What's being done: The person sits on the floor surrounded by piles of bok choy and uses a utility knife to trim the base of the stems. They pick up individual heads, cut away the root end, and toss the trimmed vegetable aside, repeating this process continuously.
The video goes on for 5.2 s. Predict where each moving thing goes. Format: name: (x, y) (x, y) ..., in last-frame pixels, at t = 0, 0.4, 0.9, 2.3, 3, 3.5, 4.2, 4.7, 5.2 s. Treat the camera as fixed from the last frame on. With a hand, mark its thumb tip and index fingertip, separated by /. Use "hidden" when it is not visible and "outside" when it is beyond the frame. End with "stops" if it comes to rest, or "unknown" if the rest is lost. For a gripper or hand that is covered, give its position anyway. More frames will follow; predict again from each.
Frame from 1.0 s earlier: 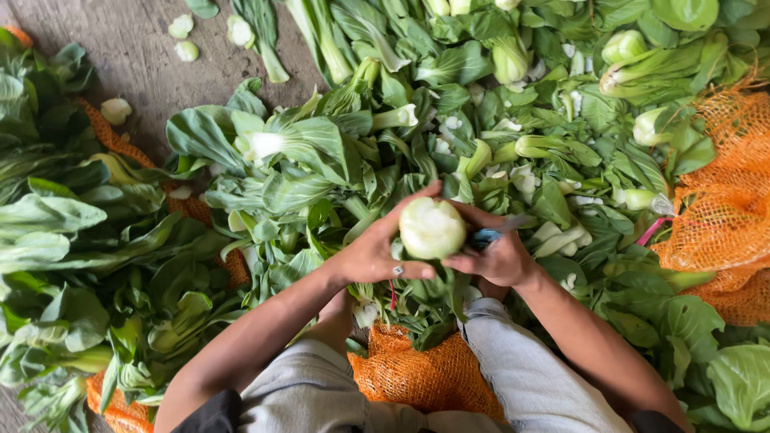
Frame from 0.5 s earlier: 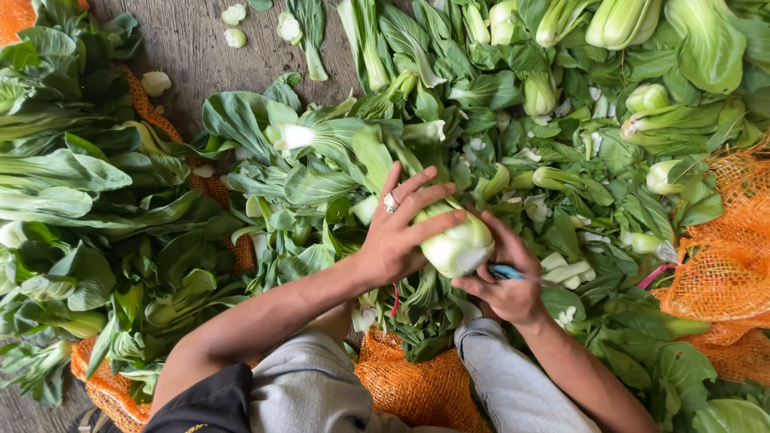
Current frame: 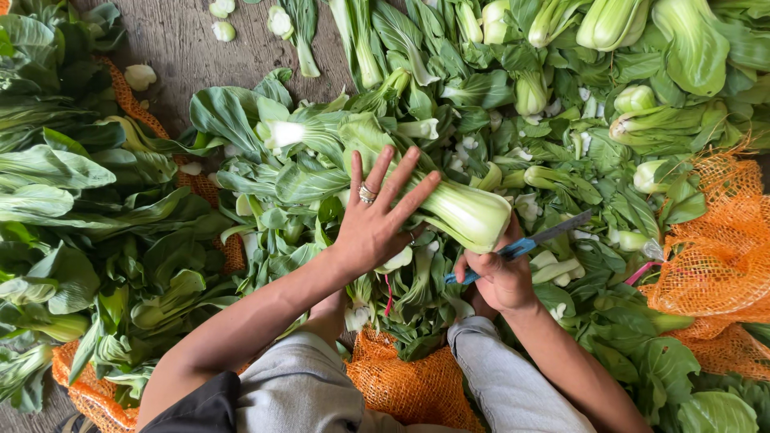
large pale-stemmed bok choy head: (433, 198) (421, 212) (402, 151) outside outside hidden hidden hidden hidden
blue utility knife: (520, 247) (503, 271) (501, 235) (531, 225) (658, 386) outside (446, 351) (629, 171) (633, 5)
left hand: (423, 231)/(436, 174) (407, 208)/(443, 176) (397, 151)/(398, 130) (96, 317)/(61, 315) (16, 352)/outside (165, 349)/(144, 314) (307, 232)/(322, 198) (420, 308)/(428, 299) (453, 325)/(464, 318)
right hand: (485, 259)/(488, 200) (455, 285)/(474, 227) (504, 206)/(496, 196) (520, 217)/(522, 218) (626, 381)/(649, 369) outside (421, 392)/(454, 379) (597, 166)/(602, 173) (569, 12)/outside

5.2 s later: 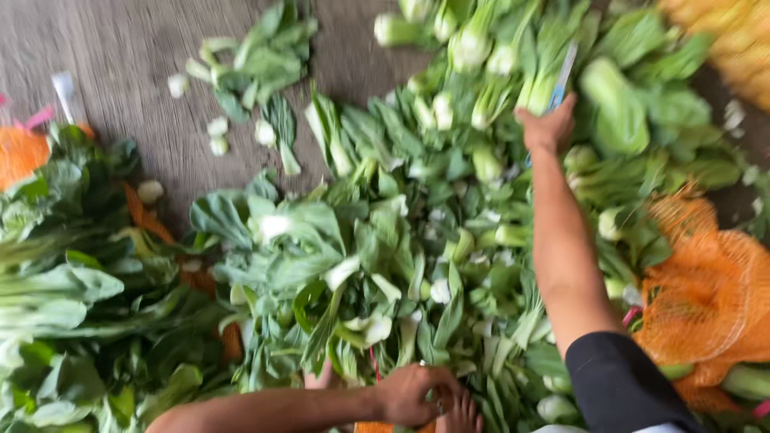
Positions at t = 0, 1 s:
blue utility knife: (559, 90) (537, 388)
bok choy head: (541, 75) (464, 299)
left hand: (448, 401)/(458, 391) (488, 376)/(501, 314)
right hand: (508, 101)/(574, 78) (549, 406)/(564, 391)

